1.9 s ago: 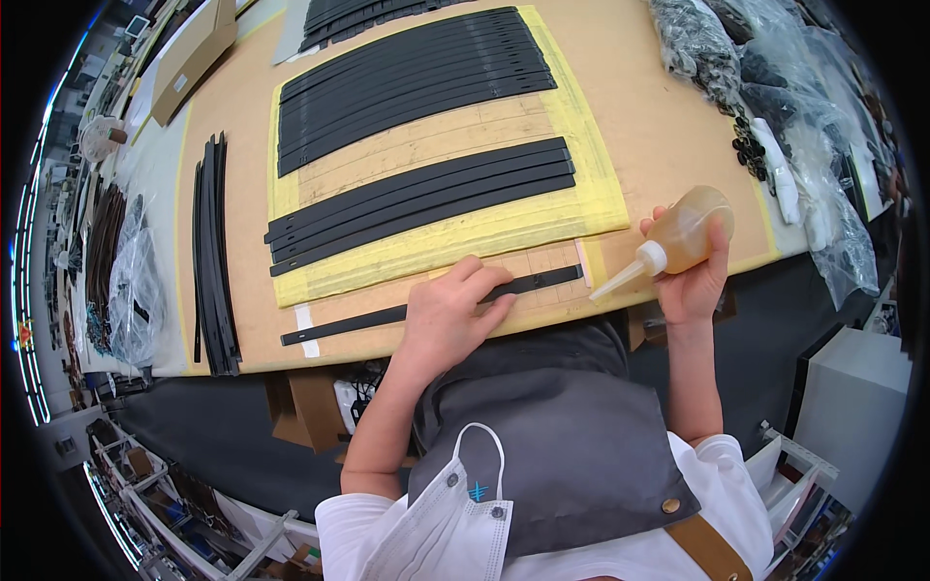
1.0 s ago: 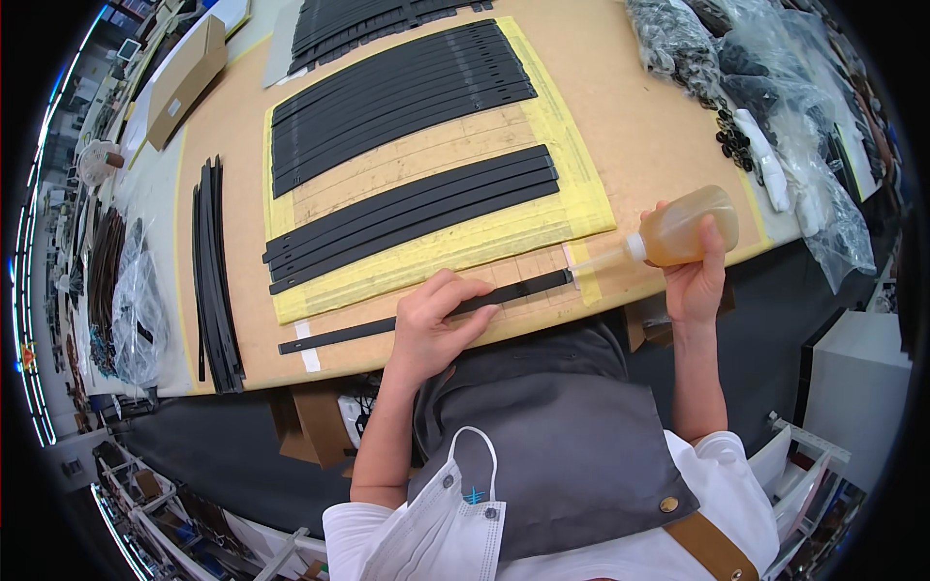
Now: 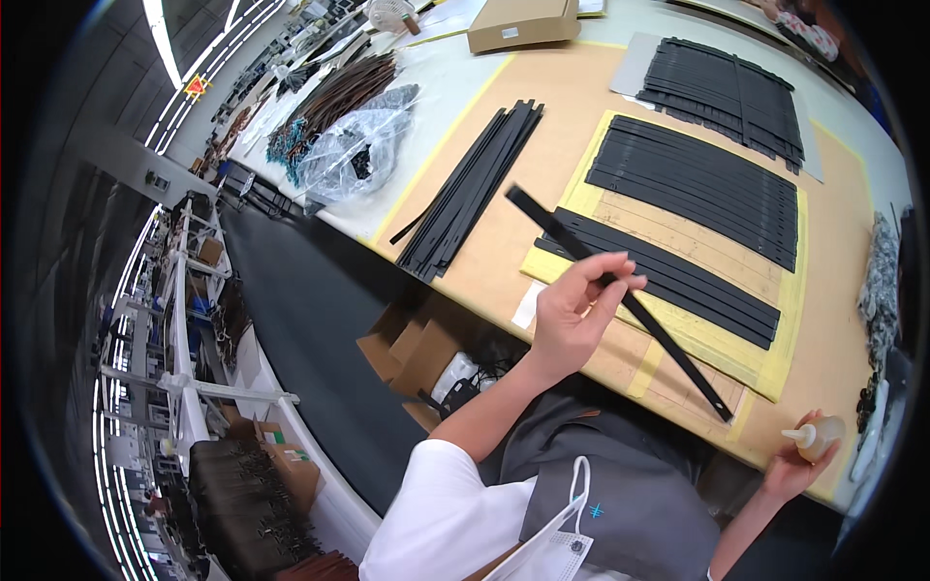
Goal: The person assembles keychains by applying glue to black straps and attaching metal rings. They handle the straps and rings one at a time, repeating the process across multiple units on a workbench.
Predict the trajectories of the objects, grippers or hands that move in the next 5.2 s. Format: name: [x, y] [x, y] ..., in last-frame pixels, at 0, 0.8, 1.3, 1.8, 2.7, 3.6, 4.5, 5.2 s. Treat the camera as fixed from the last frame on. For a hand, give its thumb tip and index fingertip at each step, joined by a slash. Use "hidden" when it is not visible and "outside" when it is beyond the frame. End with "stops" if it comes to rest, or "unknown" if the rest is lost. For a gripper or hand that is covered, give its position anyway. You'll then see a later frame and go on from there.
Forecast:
amber glue squeeze bottle: [818, 437] [818, 428] [817, 434] [812, 439] [778, 402] [774, 403] [809, 427] [810, 428]
flat black slotted strap: [622, 293] [611, 352] [619, 352] [632, 364] [626, 359] [623, 359] [632, 361] [632, 362]
left hand: [616, 289]/[620, 260] [631, 370]/[635, 353] [642, 368]/[643, 355] [640, 372]/[647, 358] [642, 372]/[650, 359] [642, 373]/[648, 360] [661, 379]/[669, 365] [658, 380]/[667, 365]
right hand: [831, 446]/[829, 415] [831, 438]/[827, 409] [829, 445]/[827, 415] [835, 449]/[825, 418] [794, 402]/[789, 380] [789, 402]/[786, 380] [829, 432]/[817, 406] [831, 433]/[823, 408]

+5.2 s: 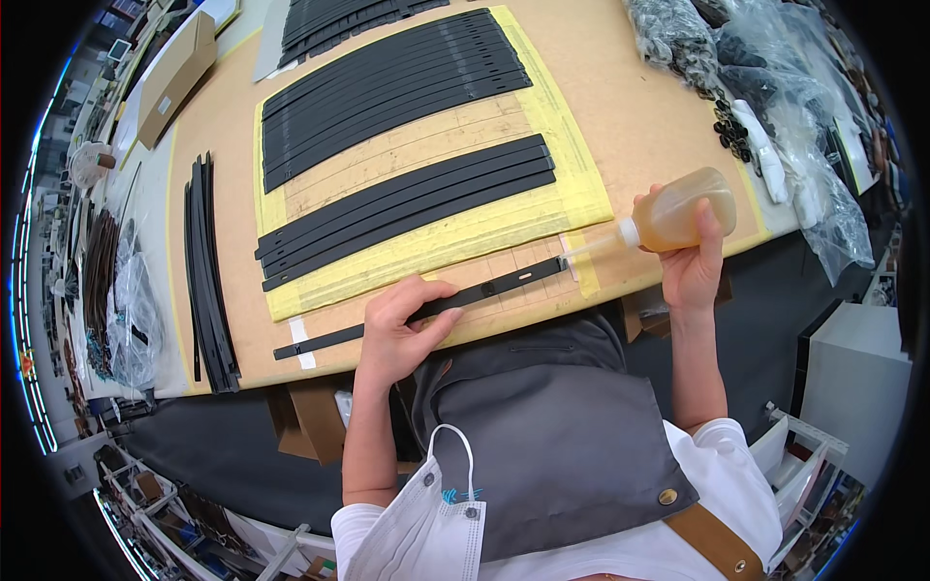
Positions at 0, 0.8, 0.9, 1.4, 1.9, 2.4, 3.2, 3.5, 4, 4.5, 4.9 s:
amber glue squeeze bottle: [679, 214] [687, 213] [690, 210] [716, 190] [711, 184] stops
flat black slotted strap: [424, 311] [396, 293] [385, 282] [398, 144] [382, 144] [392, 139] stops
black strap with metal ring and clasp: [128, 195] [128, 195] [128, 195] [128, 195] [128, 195] [128, 195] [102, 267] [100, 269] [91, 293] [153, 310] [217, 280]
left hand: [455, 311]/[450, 293] [414, 299]/[407, 279] [401, 286]/[393, 266] [450, 129]/[444, 115] [408, 127]/[399, 121] [126, 286]/[123, 286] [126, 310]/[125, 312] [125, 307]/[122, 310] [113, 325]/[112, 323] [190, 357]/[187, 354] [294, 389]/[294, 389]
right hand: [710, 203]/[678, 182] [725, 205]/[684, 182] [727, 201]/[688, 181] [718, 198]/[701, 175] [685, 184]/[623, 170] [280, 411]/[272, 401] [298, 395]/[297, 389] [295, 394]/[291, 389] [288, 401]/[282, 393] [239, 346]/[246, 347] [231, 362]/[236, 360]

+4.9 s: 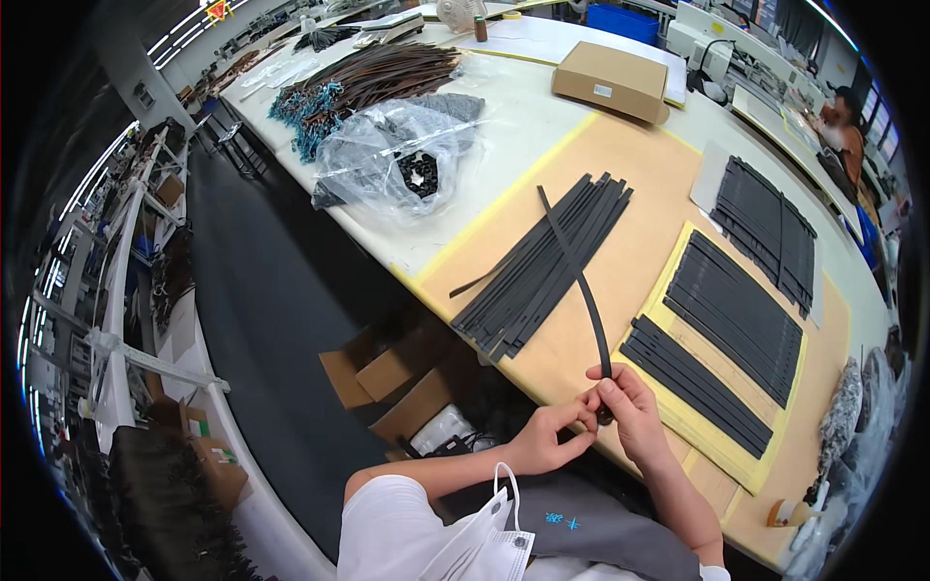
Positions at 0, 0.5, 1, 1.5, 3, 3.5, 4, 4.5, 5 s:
black strap with metal ring and clasp: [584, 285] [594, 312] [562, 363] [561, 390] [563, 408] [561, 408] [558, 412] [561, 416] [562, 437]
left hand: [588, 434]/[587, 433] [630, 368]/[640, 351] [638, 385]/[646, 364] [647, 419]/[654, 399] unknown
right hand: [609, 381]/[593, 376] [652, 448]/[633, 437] [700, 480]/[683, 455] [712, 493]/[702, 473] [714, 494]/[717, 481] [714, 494]/[717, 483] [716, 498]/[722, 488] [721, 498]/[723, 490] [714, 510]/[727, 500]

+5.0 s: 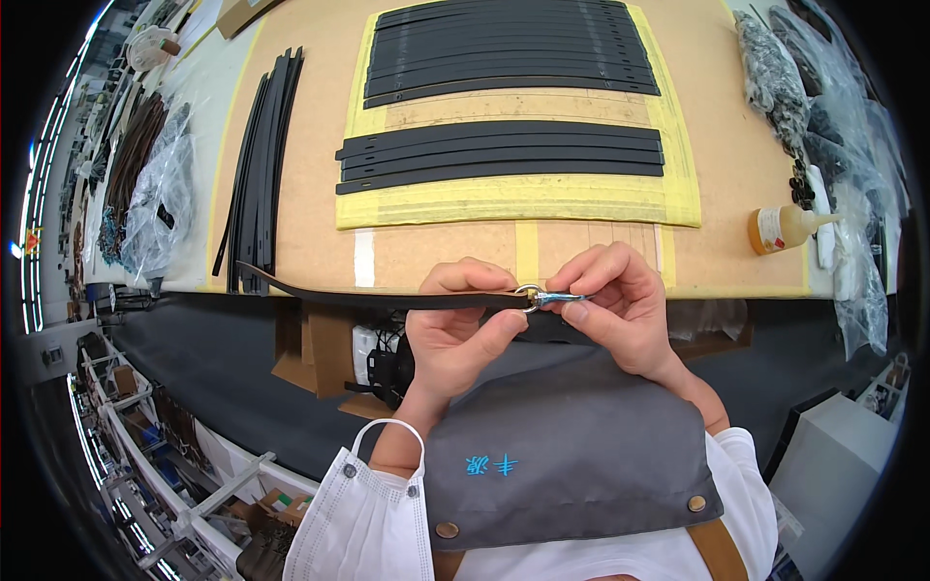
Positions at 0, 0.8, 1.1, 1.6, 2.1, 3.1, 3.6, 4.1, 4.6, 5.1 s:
black strap with metal ring and clasp: [395, 301] [401, 292] [404, 294] [391, 307] [430, 328] [448, 334] [443, 336] [440, 348] [442, 355] [438, 310]
left hand: [518, 323]/[493, 272] [518, 303]/[500, 271] [518, 306]/[500, 274] [529, 320]/[514, 296] [519, 318]/[511, 318] [538, 315]/[529, 298] [532, 315]/[521, 296] [537, 316]/[523, 303] [535, 321]/[524, 305] [513, 326]/[510, 300]
right hand: [571, 310]/[581, 287] [580, 297]/[584, 274] [580, 301]/[587, 277] [574, 309]/[586, 296] [578, 303]/[590, 279] [574, 300]/[590, 275] [569, 302]/[581, 275] [570, 302]/[581, 277] [567, 302]/[576, 277] [544, 333]/[554, 316]

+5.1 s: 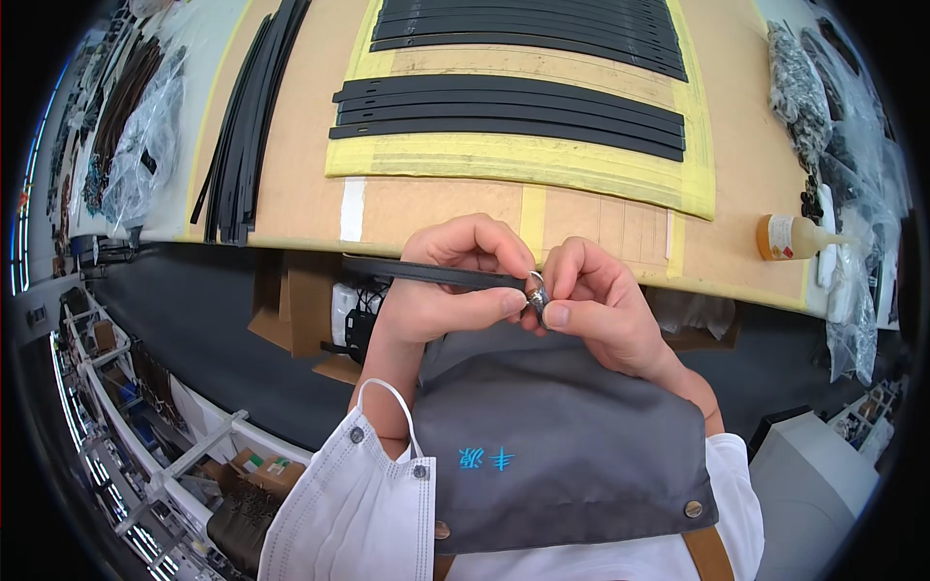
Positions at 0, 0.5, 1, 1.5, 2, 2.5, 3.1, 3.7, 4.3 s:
left hand: [516, 298]/[516, 269] [507, 293]/[506, 266] [505, 289]/[504, 263] [502, 292]/[501, 265] [503, 294]/[502, 269] [502, 300]/[504, 265] [497, 309]/[499, 256] [497, 310]/[485, 276] [497, 305]/[483, 274]

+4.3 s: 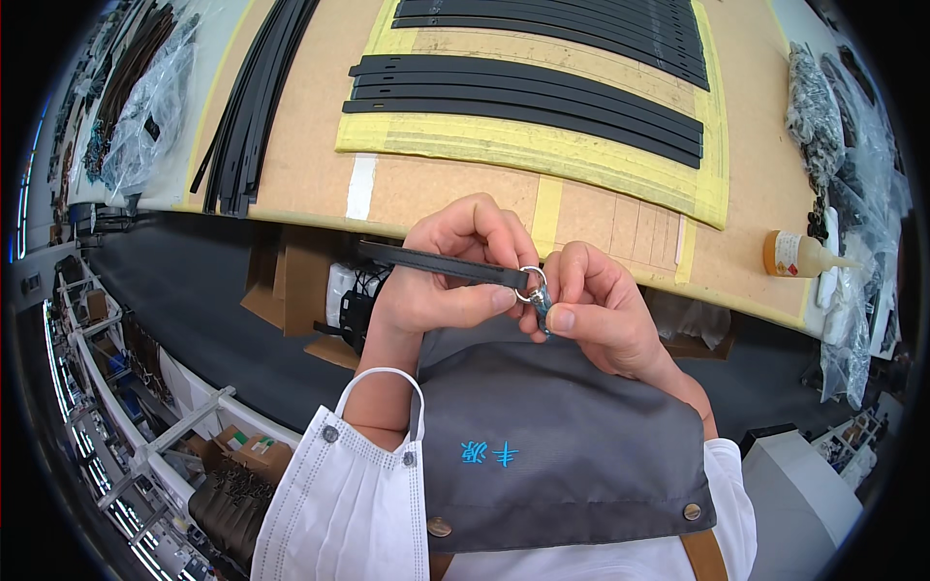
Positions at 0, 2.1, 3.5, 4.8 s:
black strap with metal ring and clasp: [433, 263] [439, 257] [337, 245] [262, 259]
left hand: [512, 296]/[500, 263] [511, 288]/[515, 246] [513, 259]/[509, 247] [457, 256]/[455, 243]
right hand: [552, 316]/[576, 307] [553, 302]/[560, 292] [546, 298]/[539, 264] [487, 289]/[478, 279]

